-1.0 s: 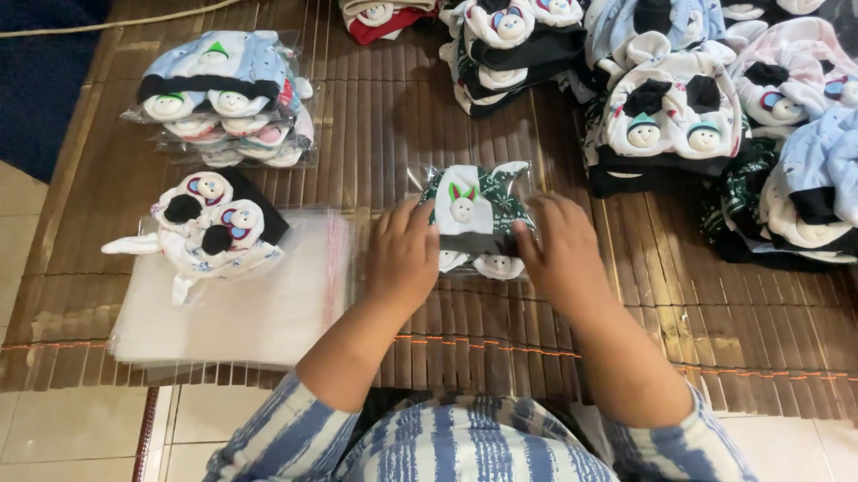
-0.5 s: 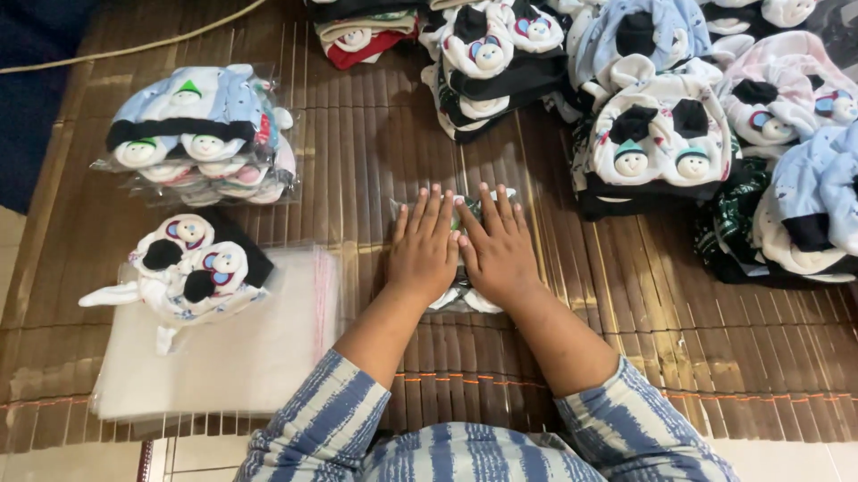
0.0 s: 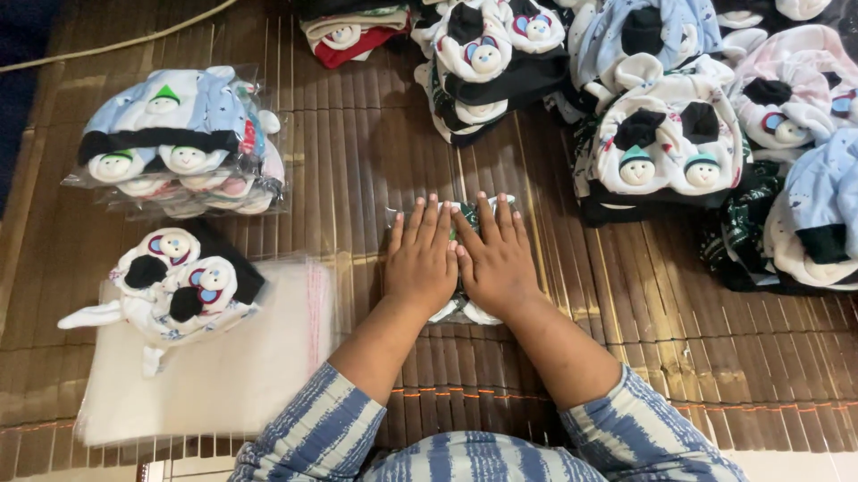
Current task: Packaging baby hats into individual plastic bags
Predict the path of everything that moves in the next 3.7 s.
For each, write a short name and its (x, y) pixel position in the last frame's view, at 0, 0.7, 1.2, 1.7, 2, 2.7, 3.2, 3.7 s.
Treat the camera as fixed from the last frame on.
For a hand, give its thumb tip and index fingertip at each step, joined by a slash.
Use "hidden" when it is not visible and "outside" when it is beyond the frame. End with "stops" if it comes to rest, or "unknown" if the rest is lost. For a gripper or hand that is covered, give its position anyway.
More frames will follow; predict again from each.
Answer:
left hand: (453, 246)/(449, 204) (452, 247)/(446, 207) (453, 247)/(446, 207) (452, 248)/(445, 209) (452, 247)/(445, 208) (450, 249)/(445, 211) (451, 249)/(440, 206) (376, 228)/(372, 199)
right hand: (459, 250)/(454, 210) (460, 248)/(454, 211) (459, 250)/(453, 212) (459, 251)/(453, 212) (458, 250)/(453, 213) (459, 254)/(454, 214) (458, 253)/(460, 214) (491, 234)/(491, 199)

